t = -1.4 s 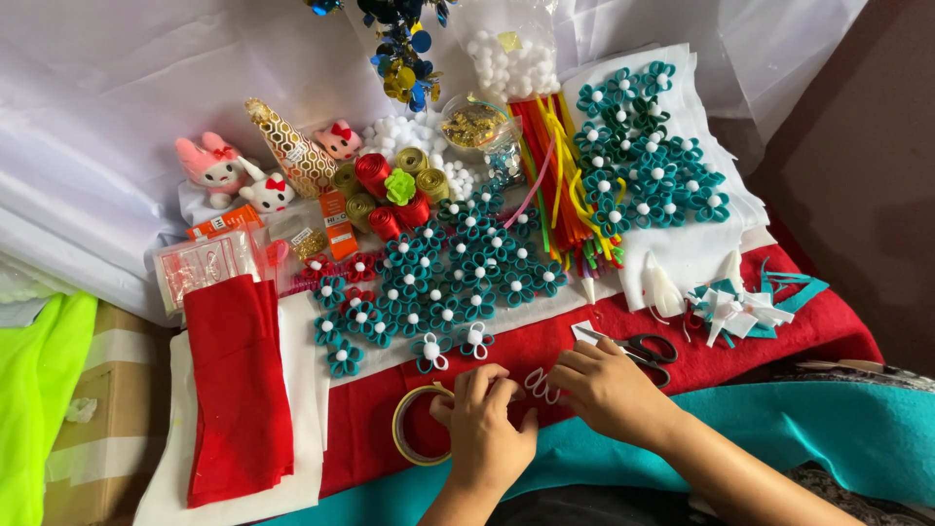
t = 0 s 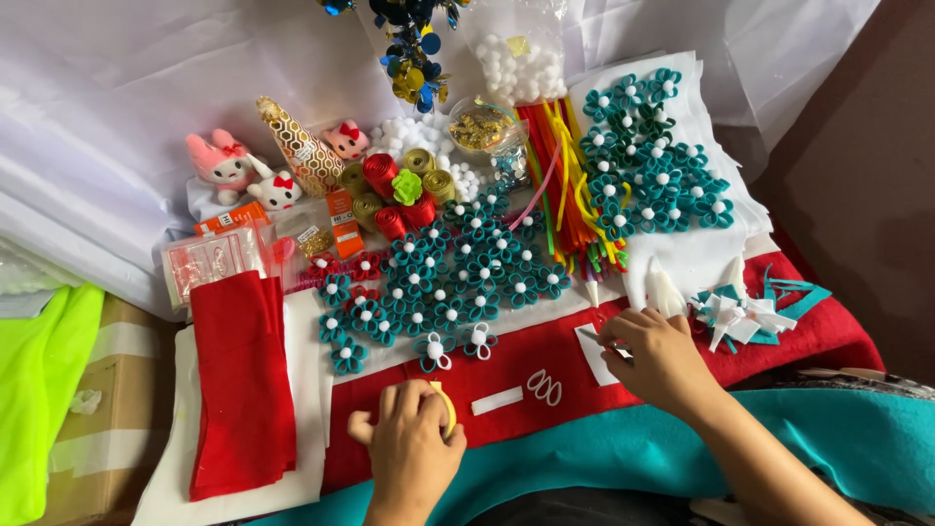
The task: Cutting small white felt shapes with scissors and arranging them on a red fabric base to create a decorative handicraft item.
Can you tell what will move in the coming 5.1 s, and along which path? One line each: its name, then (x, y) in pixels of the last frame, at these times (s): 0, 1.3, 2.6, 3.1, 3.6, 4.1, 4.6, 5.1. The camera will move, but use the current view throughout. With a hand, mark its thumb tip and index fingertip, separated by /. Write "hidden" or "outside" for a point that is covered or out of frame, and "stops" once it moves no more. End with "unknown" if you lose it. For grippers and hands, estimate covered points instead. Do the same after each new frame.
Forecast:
roll of yellow tape: (435, 411) (402, 416) stops
narrow white felt strip: hidden (537, 393) (543, 418) (545, 417) (551, 409) (549, 408) (547, 410) (540, 414)
left hand: (452, 431)/(442, 430) (542, 420)/(538, 420) (549, 425)/(535, 419) (555, 434)/(532, 403) (556, 429)/(526, 400) (546, 415)/(540, 415) stops
right hand: (604, 353)/(604, 345) (553, 394)/(541, 381) (554, 423)/(540, 414) (556, 408)/(542, 416) (565, 396)/(549, 394) (560, 420)/(547, 395) (560, 410)/(552, 407) (549, 412)/(544, 411)

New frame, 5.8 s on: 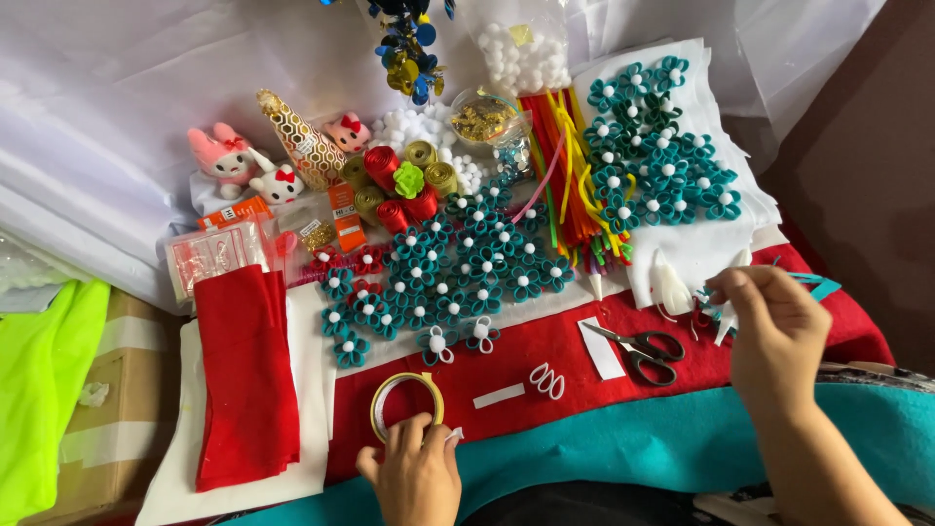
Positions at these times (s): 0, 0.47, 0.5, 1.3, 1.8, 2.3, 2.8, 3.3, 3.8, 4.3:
roll of yellow tape: (406, 406) (470, 405) (476, 402) (517, 398) (431, 386) stops
narrow white felt strip: (454, 434) (494, 455) (499, 454) (540, 442) (473, 414) (527, 359) (534, 365) stops
left hand: (453, 443)/(451, 438) (492, 458)/(486, 456) (498, 458)/(490, 457) (540, 446)/(526, 449) (468, 419)/(466, 419) (522, 364)/(526, 358) (526, 372)/(529, 360) (524, 374)/(532, 360) (520, 379)/(533, 359) (527, 377)/(533, 359)
right hand: (732, 273)/(718, 285) (570, 377)/(575, 379) (558, 388)/(570, 398) (555, 371)/(553, 376) (652, 370)/(666, 353) stops

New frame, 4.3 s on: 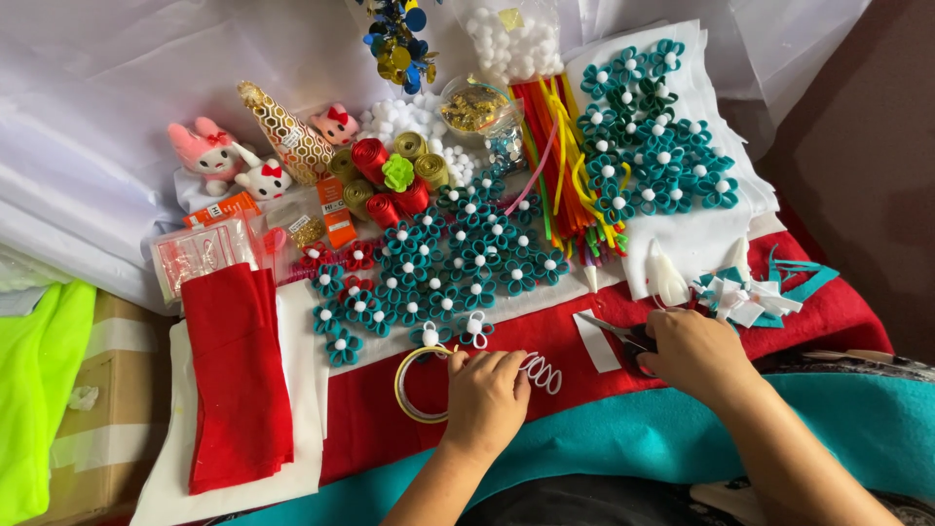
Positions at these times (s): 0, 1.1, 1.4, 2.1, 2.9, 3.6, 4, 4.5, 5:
roll of yellow tape: (425, 384) (425, 384) (425, 384) (429, 382) (468, 397) (487, 410) stops
black-handled scissors: (627, 336) (596, 352) (593, 353) (600, 321) (558, 411) stops
narrow white felt strip: (529, 359) (558, 380) (558, 380) (475, 423) (478, 464) (491, 480) stops
left hand: (521, 372)/(527, 355) (557, 391)/(559, 375) (560, 393)/(562, 379) (470, 425)/(475, 423) (465, 462)/(476, 456) (475, 480)/(486, 471) stops
right hand: (644, 359)/(659, 349) (576, 378)/(592, 347) (572, 376)/(585, 351) (584, 347)/(585, 335) (544, 457)/(576, 424) (558, 443)/(593, 421) stops

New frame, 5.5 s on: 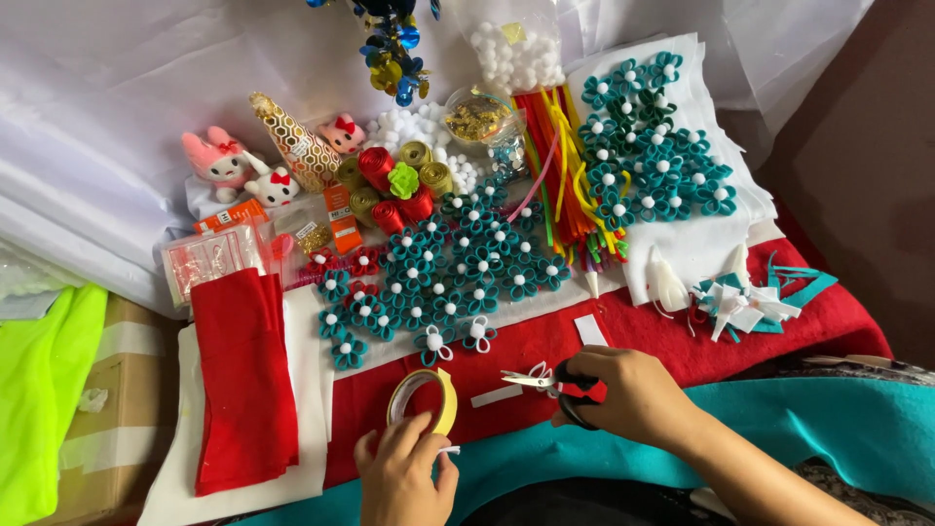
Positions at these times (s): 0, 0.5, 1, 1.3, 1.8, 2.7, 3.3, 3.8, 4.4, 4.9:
black-handled scissors: (557, 387) (546, 405) (547, 405) (550, 401) (563, 427) (561, 436) (583, 383) (586, 381) (604, 377) (610, 375)
narrow white felt strip: (450, 450) (495, 428) (504, 415) (500, 410) (504, 412) (510, 413) (522, 422) (538, 427) (535, 421) (542, 421)
left hand: (442, 460)/(445, 449) (485, 431)/(490, 426) (492, 421)/(496, 419) (492, 414)/(497, 407) (502, 420)/(506, 406) (508, 420)/(513, 409) (517, 433)/(529, 423) (534, 434)/(545, 428) (548, 429)/(545, 408) (546, 429)/(547, 421)
right hand: (555, 412)/(563, 389) (546, 445)/(554, 390) (553, 435)/(559, 388) (556, 434)/(563, 385) (571, 461)/(558, 453) (556, 473)/(588, 457) (552, 438)/(546, 386) (553, 413)/(571, 369) (552, 413)/(558, 370) (554, 418)/(564, 366)

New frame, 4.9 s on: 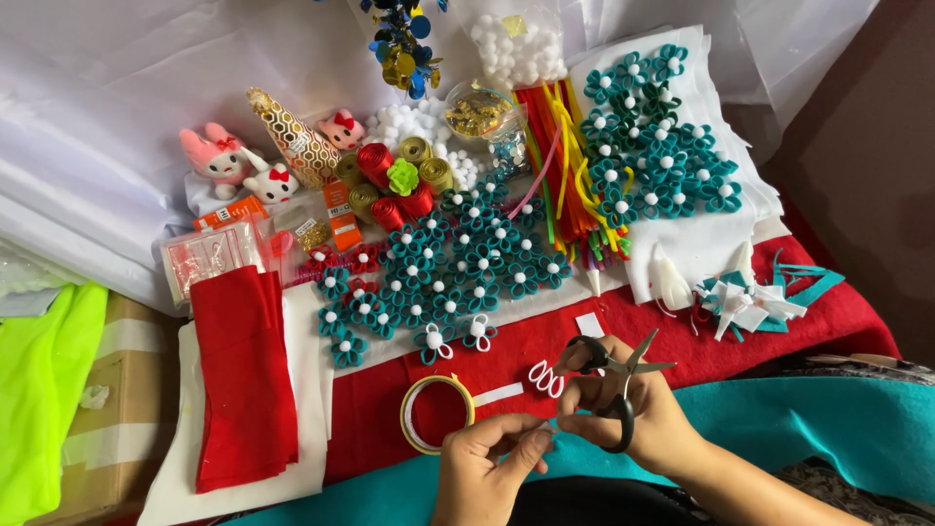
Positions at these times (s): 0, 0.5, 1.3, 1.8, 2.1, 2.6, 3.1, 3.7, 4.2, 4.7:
black-handled scissors: (617, 380) (611, 385) (620, 395) (609, 394) (602, 389) (595, 391) (627, 345) (663, 321) stops
narrow white felt strip: (548, 427) (547, 427) (541, 414) (546, 416) (546, 420) (540, 417) (523, 357) (520, 354) (533, 359) (534, 364)
left hand: (551, 435)/(553, 426) (557, 435)/(557, 422) (543, 421)/(543, 410) (550, 424)/(545, 417) (548, 424)/(546, 419) (548, 437)/(531, 405) (517, 365)/(524, 360) (512, 363)/(519, 356) (525, 371)/(536, 359) (513, 376)/(530, 366)
right hand: (560, 424)/(570, 370) (557, 428)/(566, 370) (570, 408)/(588, 377) (561, 418)/(581, 367) (557, 428)/(567, 367) (558, 420)/(566, 368) (584, 383)/(607, 323) (613, 351)/(632, 302) stops

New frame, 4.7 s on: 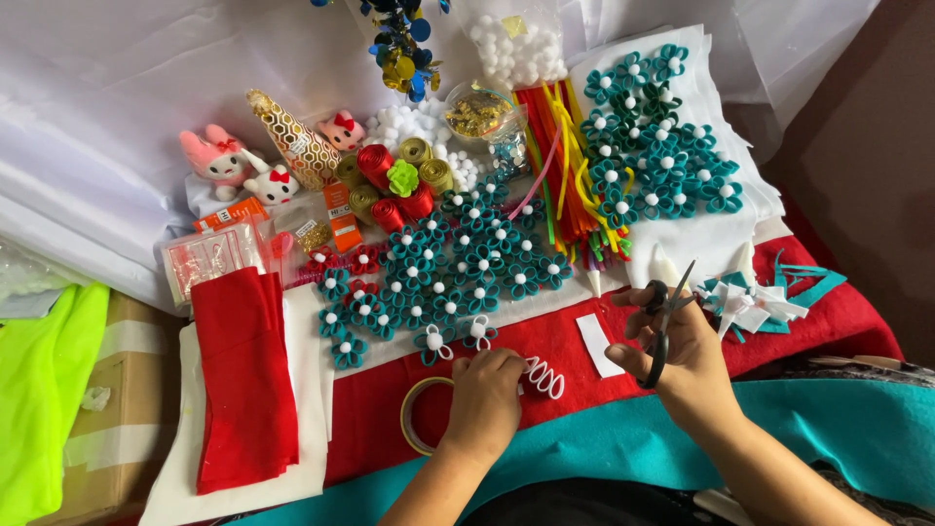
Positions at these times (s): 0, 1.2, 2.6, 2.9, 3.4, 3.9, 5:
black-handled scissors: (662, 320) (651, 320) (616, 365) (612, 398) (619, 399) (607, 410) (601, 396)
narrow white felt strip: hidden hidden (546, 431) (550, 438) (541, 399) (539, 410) (544, 418)
left hand: (511, 376)/(527, 366) (516, 377)/(525, 363) (544, 433)/(532, 410) (549, 434)/(544, 398) (538, 399)/(544, 393) (536, 400)/(515, 387) (555, 415)/(532, 379)
right hand: (612, 350)/(632, 302) (604, 349)/(624, 302) (582, 389)/(590, 348) (578, 436)/(577, 392) (576, 411)/(595, 361) (557, 427)/(570, 386) (558, 415)/(578, 384)

